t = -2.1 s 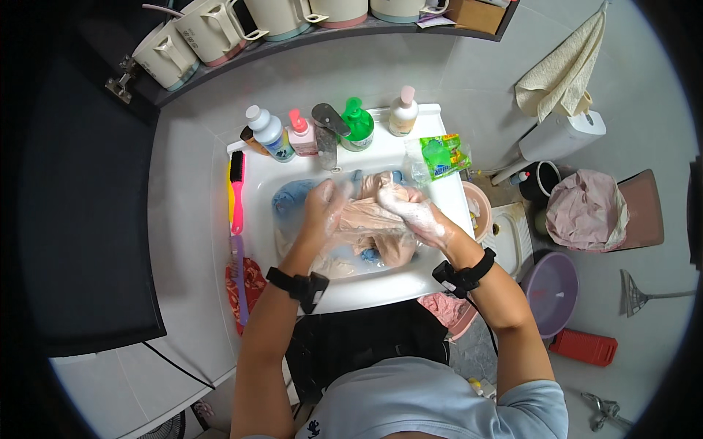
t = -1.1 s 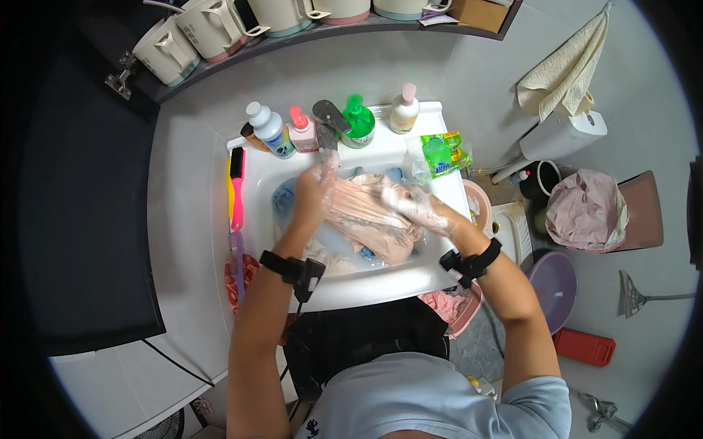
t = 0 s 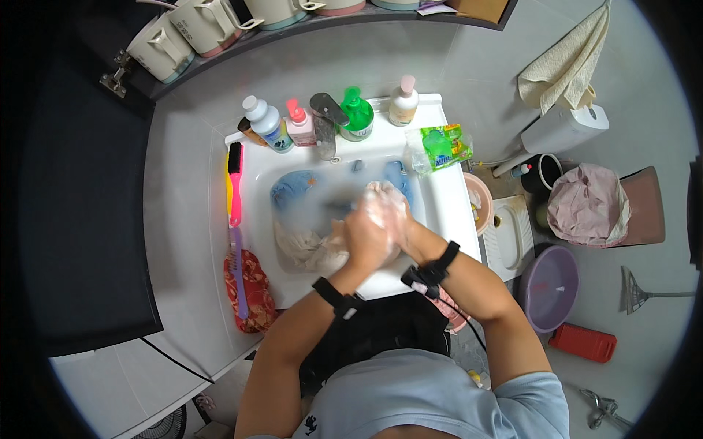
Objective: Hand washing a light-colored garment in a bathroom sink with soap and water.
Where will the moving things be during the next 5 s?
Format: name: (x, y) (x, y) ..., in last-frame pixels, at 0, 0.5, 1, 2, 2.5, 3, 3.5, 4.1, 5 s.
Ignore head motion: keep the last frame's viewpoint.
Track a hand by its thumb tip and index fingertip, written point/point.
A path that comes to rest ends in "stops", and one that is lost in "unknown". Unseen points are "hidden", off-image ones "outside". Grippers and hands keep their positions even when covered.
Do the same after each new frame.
light peach garment: (380, 209) (357, 217) (359, 220) (370, 217) (369, 216) (386, 209) (385, 215) (365, 211) (365, 222)
left hand: (372, 190)/(364, 191) (325, 169)/(314, 164) (343, 206)/(339, 196) (366, 185)/(359, 187) (355, 203)/(353, 187) (392, 205)/(383, 192) (374, 200)/(362, 185) (345, 202)/(352, 173) (368, 187)/(357, 183)
right hand: (369, 187)/(358, 193) (369, 185)/(356, 196) (384, 171)/(367, 191) (365, 200)/(351, 203) (402, 160)/(377, 174) (356, 209)/(351, 206) (374, 191)/(360, 193) (406, 154)/(384, 168) (372, 194)/(352, 198)

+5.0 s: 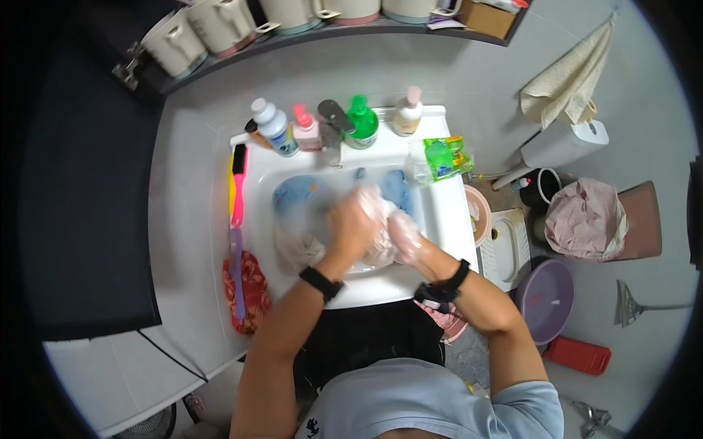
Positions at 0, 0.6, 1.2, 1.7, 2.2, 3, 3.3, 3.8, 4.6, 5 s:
light peach garment: (377, 225) (369, 214) (380, 218) (385, 213) (370, 213) (375, 212) (376, 219) (369, 210) (390, 199) (377, 233)
left hand: (383, 192)/(372, 186) (340, 222)/(338, 194) (393, 195)/(374, 188) (391, 190)/(381, 185) (344, 182)/(350, 162) (388, 184)/(375, 185) (372, 175)/(368, 176) (343, 138)/(362, 158) (345, 169)/(356, 163) (395, 201)/(385, 200)
right hand: (386, 198)/(366, 200) (393, 177)/(377, 179) (371, 175)/(352, 191) (394, 188)/(379, 195) (381, 199)/(372, 195) (385, 179)/(367, 177) (381, 187)/(363, 190) (387, 183)/(377, 166) (446, 146)/(412, 147) (393, 188)/(368, 193)

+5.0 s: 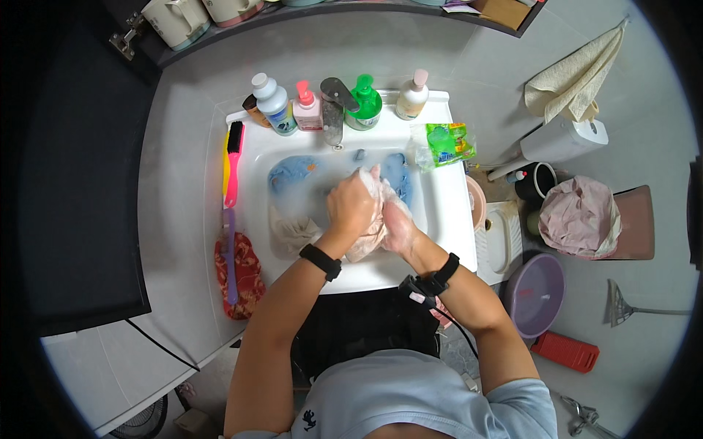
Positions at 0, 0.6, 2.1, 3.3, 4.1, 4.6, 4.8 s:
light peach garment: (372, 219) (360, 204) (371, 209) (380, 186) (360, 194) (374, 181) (376, 187)
left hand: (391, 187)/(381, 186) (355, 143)/(358, 159) (375, 161)/(364, 172) (325, 162)/(333, 153) (335, 152)/(319, 149) (326, 164)/(332, 148) (344, 149)/(342, 143)
right hand: (389, 173)/(363, 178) (400, 192)/(415, 164) (377, 173)/(360, 179) (408, 135)/(398, 146) (380, 172)/(375, 177) (444, 158)/(430, 157) (411, 141)/(386, 155)

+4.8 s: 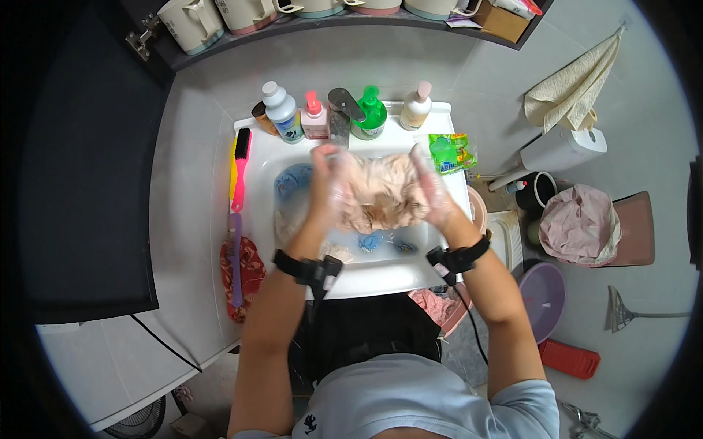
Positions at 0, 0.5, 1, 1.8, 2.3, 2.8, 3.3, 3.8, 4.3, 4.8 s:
light peach garment: (380, 192) (377, 212) (370, 202) (383, 223) (379, 218) (373, 203) (387, 201) (369, 209) (373, 217) (378, 204)
left hand: (350, 155)/(348, 150) (378, 175)/(375, 172) (340, 183)/(331, 155) (390, 181)/(376, 183) (390, 186)/(383, 180) (344, 160)/(344, 164) (366, 197)/(372, 185) (380, 164)/(369, 175) (367, 175)/(362, 182) (391, 188)/(392, 185)
right hand: (413, 149)/(390, 161) (374, 186)/(366, 189) (403, 203)/(411, 188) (389, 191)/(373, 199) (385, 187)/(375, 190) (411, 180)/(410, 181) (412, 174)/(399, 177) (376, 181)/(367, 175) (375, 178)/(358, 182) (392, 169)/(373, 190)

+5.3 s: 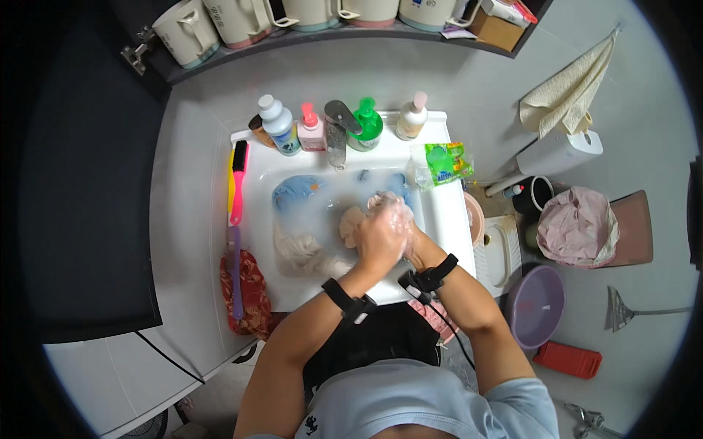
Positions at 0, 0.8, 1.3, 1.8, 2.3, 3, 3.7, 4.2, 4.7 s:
light peach garment: (370, 217) (382, 214) (374, 219) (379, 219) (374, 236) (329, 223) (350, 236) (358, 242) (352, 238)
left hand: (378, 197)/(376, 193) (399, 205)/(385, 204) (354, 165)/(348, 181) (352, 203)/(353, 192) (383, 200)/(376, 201) (280, 213)/(271, 195) (329, 248)/(331, 239) (331, 234)/(328, 214) (333, 230)/(335, 216)
right hand: (379, 200)/(367, 205) (388, 181)/(365, 186) (397, 179)/(378, 188) (402, 188)/(386, 197) (379, 200)/(367, 206) (369, 209)/(364, 176) (361, 251)/(351, 227) (364, 234)/(368, 229) (372, 235)/(362, 225)

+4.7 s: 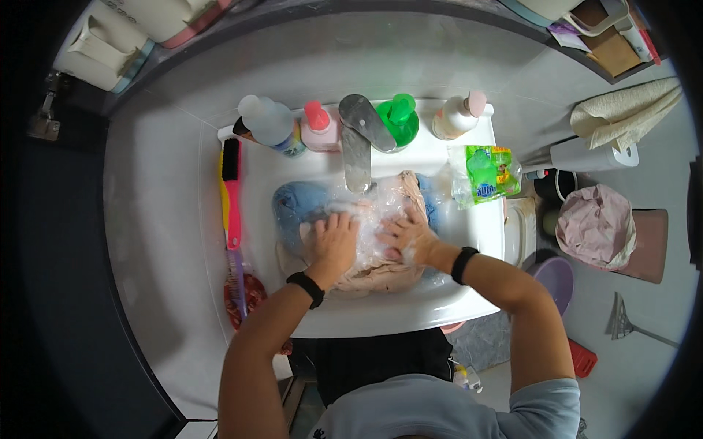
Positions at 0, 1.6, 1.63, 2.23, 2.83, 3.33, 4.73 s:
light peach garment: (373, 245) (380, 251) (378, 251) (372, 249) (376, 259) (376, 257) (367, 219)
left hand: (351, 236)/(354, 218) (363, 223)/(359, 222) (366, 217)/(362, 216) (363, 244)/(368, 222) (330, 233)/(321, 212) (314, 224)/(300, 214) (351, 265)/(346, 221)
right hand: (396, 241)/(385, 227) (395, 235)/(399, 230) (390, 236)/(393, 228) (391, 195)/(389, 185) (462, 219)/(477, 203) (458, 221)/(449, 199) (392, 263)/(384, 222)

